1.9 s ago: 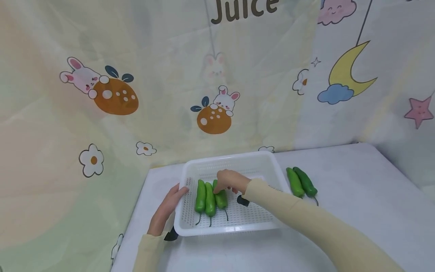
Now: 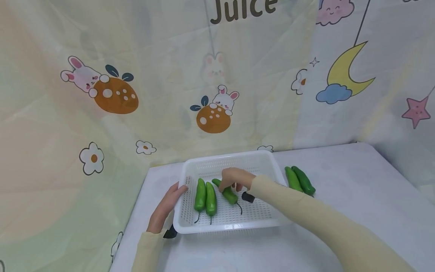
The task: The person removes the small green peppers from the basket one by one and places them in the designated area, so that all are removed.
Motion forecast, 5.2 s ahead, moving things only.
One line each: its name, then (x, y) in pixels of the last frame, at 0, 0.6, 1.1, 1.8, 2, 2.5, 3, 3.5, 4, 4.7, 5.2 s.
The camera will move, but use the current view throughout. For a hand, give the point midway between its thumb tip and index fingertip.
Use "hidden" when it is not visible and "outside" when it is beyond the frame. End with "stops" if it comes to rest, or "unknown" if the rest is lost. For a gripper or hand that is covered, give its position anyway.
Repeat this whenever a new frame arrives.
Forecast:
green pepper: (228, 193) (232, 192) (236, 190) (240, 184) (241, 182) (246, 177) (253, 176) (261, 174) (270, 172) (284, 168) (294, 167)
right hand: (226, 190) (232, 191) (235, 188) (239, 183) (241, 181) (246, 177) (252, 175) (259, 173) (268, 169) (282, 166) (293, 164)

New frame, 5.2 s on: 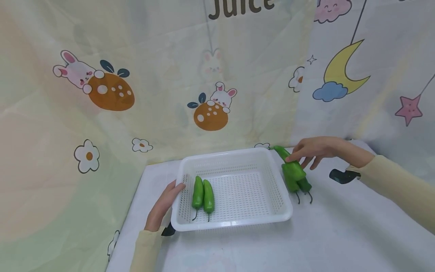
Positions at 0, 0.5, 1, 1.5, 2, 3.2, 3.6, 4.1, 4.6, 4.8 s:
green pepper: (292, 164) (309, 167) (312, 174) stops
right hand: (291, 161) (310, 168) (315, 172) (313, 174) (314, 173) (314, 173) (313, 167) (311, 167) (298, 167) (294, 163)

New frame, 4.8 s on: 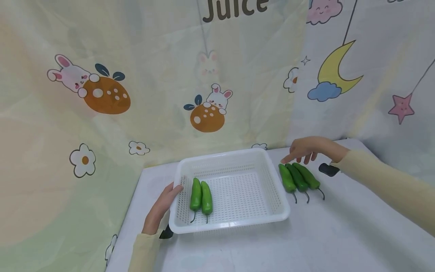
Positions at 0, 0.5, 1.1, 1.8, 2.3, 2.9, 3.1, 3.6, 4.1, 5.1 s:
green pepper: (207, 198) (207, 198) (207, 198) (207, 198) (207, 198) (207, 198) (207, 198) (206, 198) (208, 198) (218, 192)
right hand: (290, 163) (274, 161) (254, 165) (234, 184) (219, 193) (211, 195) (210, 196) (208, 195) (208, 196) (217, 192)

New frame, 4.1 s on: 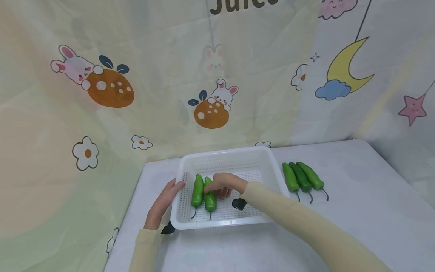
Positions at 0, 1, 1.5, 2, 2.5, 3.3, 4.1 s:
green pepper: (210, 195) (221, 190) (230, 186) (249, 172) (271, 164) (309, 158) (324, 172)
right hand: (211, 194) (220, 190) (229, 184) (248, 169) (270, 162) (308, 157) (324, 167)

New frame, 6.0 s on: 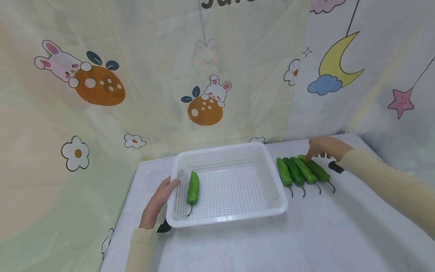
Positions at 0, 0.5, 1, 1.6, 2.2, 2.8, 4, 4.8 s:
right hand: (313, 158) (308, 154) (298, 149) (285, 151) (269, 155) (252, 161) (212, 187) (198, 190)

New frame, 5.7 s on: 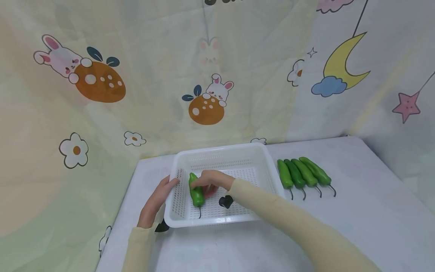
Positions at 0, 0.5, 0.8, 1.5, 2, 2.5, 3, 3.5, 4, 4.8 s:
green pepper: (196, 190) (205, 187) (213, 184) (224, 178) (235, 178) (245, 176) (260, 170) (277, 171) (291, 173) (311, 175)
right hand: (196, 191) (206, 187) (213, 185) (224, 178) (235, 176) (245, 175) (260, 169) (281, 169) (294, 170) (310, 174)

